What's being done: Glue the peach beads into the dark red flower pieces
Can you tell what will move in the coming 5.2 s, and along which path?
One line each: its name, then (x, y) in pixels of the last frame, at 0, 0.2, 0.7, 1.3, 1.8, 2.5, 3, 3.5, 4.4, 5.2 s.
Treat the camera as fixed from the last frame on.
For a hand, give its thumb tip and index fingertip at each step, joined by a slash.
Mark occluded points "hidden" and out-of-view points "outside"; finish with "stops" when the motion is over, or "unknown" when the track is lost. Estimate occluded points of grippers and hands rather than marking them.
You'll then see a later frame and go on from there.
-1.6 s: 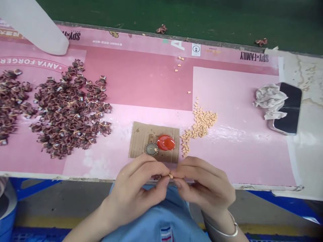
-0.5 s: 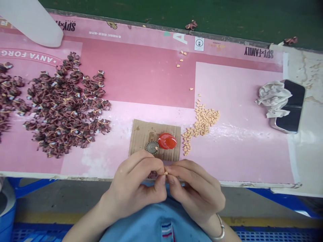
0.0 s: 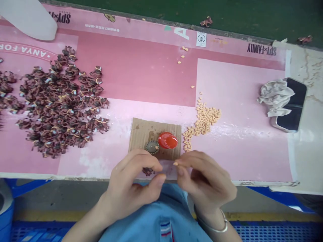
dark red flower piece: (148, 171) (148, 169) (149, 162) (159, 176) (155, 168) (145, 3) outside stops
dark red flower piece: hidden hidden hidden hidden hidden hidden hidden hidden (111, 104) (162, 172)
peach bead: (176, 163) (179, 143) (179, 141) (167, 176) (163, 167) hidden hidden hidden hidden hidden
peach bead: hidden hidden hidden hidden hidden hidden hidden hidden (179, 142) (169, 169)
left hand: (160, 170)/(159, 175) (138, 161)/(154, 152) (149, 163)/(156, 154) (159, 164)/(165, 165) (151, 162)/(154, 159) (127, 3)/(118, 11) outside (97, 78)/(96, 79) (108, 113)/(107, 112) (158, 160)/(161, 159)
right hand: (178, 158)/(177, 166) (184, 143)/(181, 148) (184, 142)/(180, 147) (173, 171)/(166, 178) (180, 170)/(169, 154) (197, 154)/(184, 145) (204, 145)/(193, 142) (191, 144)/(186, 146) (183, 139)/(183, 146) (176, 158)/(174, 175)

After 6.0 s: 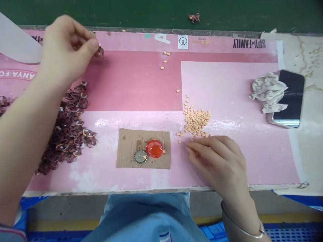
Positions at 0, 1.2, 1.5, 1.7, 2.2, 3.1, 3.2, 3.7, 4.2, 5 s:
dark red flower piece: (99, 50) (285, 24) stops
dark red flower piece: hidden (106, 67) (101, 62) (92, 60) (127, 183) (139, 176) (134, 168) (119, 168) (113, 170) (137, 173)
peach bead: hidden (145, 133) hidden hidden hidden (156, 187) (163, 175) (169, 151) (168, 150) (150, 173)
left hand: (97, 47)/(94, 45) (110, 76)/(108, 71) (106, 71)/(109, 69) (103, 74)/(98, 59) (128, 222)/(132, 210) (140, 184)/(148, 191) (135, 183)/(146, 180) (116, 175)/(112, 160) (109, 179)/(102, 173) (134, 179)/(126, 180)
right hand: (190, 145)/(189, 147) (182, 140)/(178, 141) (145, 132)/(148, 134) (144, 130)/(148, 135) (130, 217)/(131, 225) (160, 181)/(159, 199) (165, 169)/(161, 182) (169, 151)/(166, 157) (169, 150)/(167, 157) (154, 178)/(142, 179)

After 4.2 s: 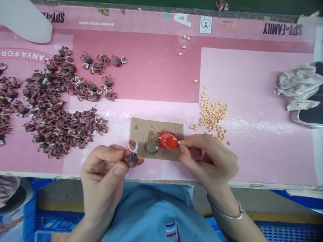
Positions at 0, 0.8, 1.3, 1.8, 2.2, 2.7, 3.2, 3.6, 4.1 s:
dark red flower piece: (132, 155) (157, 160) hidden outside outside stops
dark red flower piece: hidden hidden hidden hidden hidden hidden (105, 120) (147, 161) (151, 164)
peach bead: (179, 142) (161, 163) hidden hidden hidden hidden hidden hidden hidden
peach bead: hidden hidden hidden hidden hidden hidden (200, 153) (179, 143) (180, 150)
left hand: (130, 163)/(122, 157) (154, 166)/(145, 167) (159, 102)/(154, 102) outside (117, 86)/(122, 73) (98, 96)/(101, 93) (107, 123)/(109, 121) (145, 164)/(143, 160) (147, 164)/(149, 163)
right hand: (184, 141)/(183, 148) (169, 168)/(159, 167) (230, 159)/(222, 149) (249, 164)/(237, 159) (247, 162)/(238, 160) (213, 149)/(209, 149) (206, 148)/(203, 156) (185, 141)/(184, 148) (184, 146)/(183, 155)

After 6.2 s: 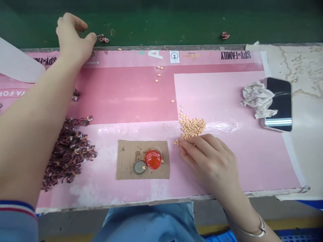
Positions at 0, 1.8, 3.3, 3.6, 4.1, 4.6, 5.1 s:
dark red flower piece: hidden hidden hidden (102, 48) (119, 44) stops
right hand: (184, 143)/(181, 148) (160, 178)/(161, 193) (200, 154)/(197, 153) (194, 147)/(191, 148) (190, 150)/(190, 150) (190, 149)/(188, 152) (199, 153)/(189, 161)

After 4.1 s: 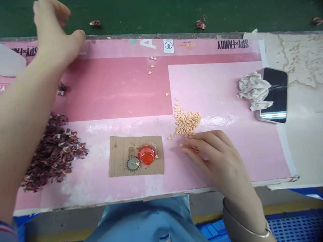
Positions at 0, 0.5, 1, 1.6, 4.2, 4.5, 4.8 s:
dark red flower piece: hidden hidden hidden (79, 156) (120, 183) (78, 73) (79, 19)
peach bead: hidden hidden hidden (176, 144) (129, 183) hidden hidden
left hand: (83, 33)/(64, 33) (71, 130)/(73, 126) (76, 150)/(82, 141) (82, 156)/(87, 145) (121, 181)/(110, 186) (79, 65)/(62, 67) (70, 0)/(54, 7)
right hand: (184, 145)/(184, 145) (183, 144)/(182, 147) (193, 148)/(183, 155) (179, 147)/(178, 148) (161, 183)/(149, 163) (197, 145)/(190, 136) (180, 141)/(172, 141)

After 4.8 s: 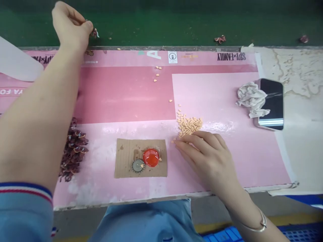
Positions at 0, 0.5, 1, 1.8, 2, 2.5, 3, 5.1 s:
dark red flower piece: (94, 32) (102, 37) stops
dark red flower piece: hidden hidden hidden hidden (111, 177) (133, 181) (128, 183) (109, 88)
peach bead: hidden hidden (175, 155) (160, 159) (160, 160) (142, 189) (146, 192) hidden
left hand: (88, 16)/(74, 22) (90, 50)/(84, 55) (82, 145)/(88, 136) unknown
right hand: (184, 144)/(176, 144) (180, 144)/(177, 146) (178, 152)/(176, 156) (166, 158)/(160, 164) (166, 158)/(160, 164) (149, 181)/(142, 193) (154, 183)/(144, 192) unknown

